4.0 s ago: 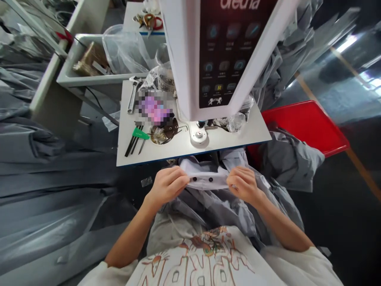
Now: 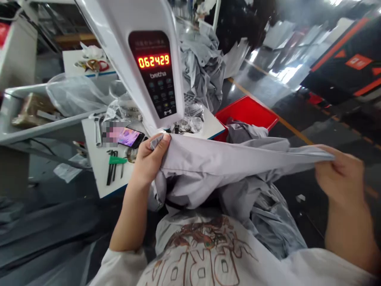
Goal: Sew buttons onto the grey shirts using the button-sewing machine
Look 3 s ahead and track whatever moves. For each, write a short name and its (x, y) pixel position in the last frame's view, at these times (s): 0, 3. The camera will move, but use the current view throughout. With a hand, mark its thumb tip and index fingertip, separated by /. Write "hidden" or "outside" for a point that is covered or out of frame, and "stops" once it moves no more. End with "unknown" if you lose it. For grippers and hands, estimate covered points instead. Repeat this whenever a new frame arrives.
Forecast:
grey shirt: (223, 168) (248, 193)
left hand: (168, 136)/(162, 150) (220, 185)/(226, 180)
right hand: (304, 154)/(290, 151) (325, 250)/(328, 255)

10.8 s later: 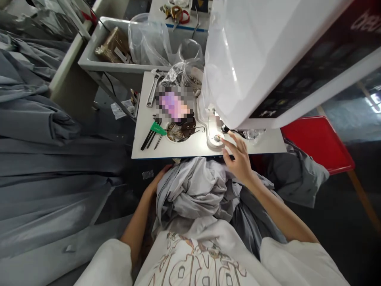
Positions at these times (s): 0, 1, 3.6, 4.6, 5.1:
grey shirt: (193, 189) (199, 187) (196, 207) (213, 200) (213, 203)
left hand: (171, 167)/(173, 165) (163, 188)/(167, 172) (153, 212)/(151, 212) (209, 225)/(202, 221) (201, 220)/(193, 219)
right hand: (226, 151)/(220, 141) (219, 200)/(223, 190) (183, 216)/(176, 198) (237, 252)/(228, 240) (236, 222)/(231, 221)

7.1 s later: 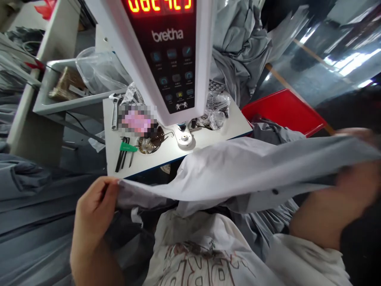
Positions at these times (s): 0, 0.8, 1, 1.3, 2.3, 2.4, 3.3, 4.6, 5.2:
grey shirt: (223, 175) (204, 178) (196, 179) (199, 201) (206, 189) (206, 190) (203, 181) (191, 176) (192, 175)
left hand: (122, 183)/(123, 184) (156, 164)/(158, 162) unknown
right hand: (297, 158)/(283, 155) (243, 172)/(235, 166) (257, 173)/(250, 169) (264, 157)/(254, 166) (217, 158)/(215, 159) (217, 156)/(214, 160) (233, 150)/(232, 155) (190, 135)/(194, 139) (197, 136)/(195, 135)

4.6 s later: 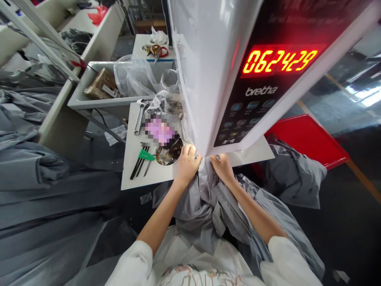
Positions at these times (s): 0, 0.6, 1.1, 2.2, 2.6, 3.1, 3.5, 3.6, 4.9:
left hand: (200, 154)/(199, 158) (206, 159)/(205, 154) stops
right hand: (211, 154)/(213, 158) (218, 156)/(215, 154) (244, 143)/(239, 144) (214, 154)/(215, 156) (209, 153)/(210, 157) (207, 159)/(203, 158) (210, 165)/(203, 159) (211, 164)/(204, 158) unknown

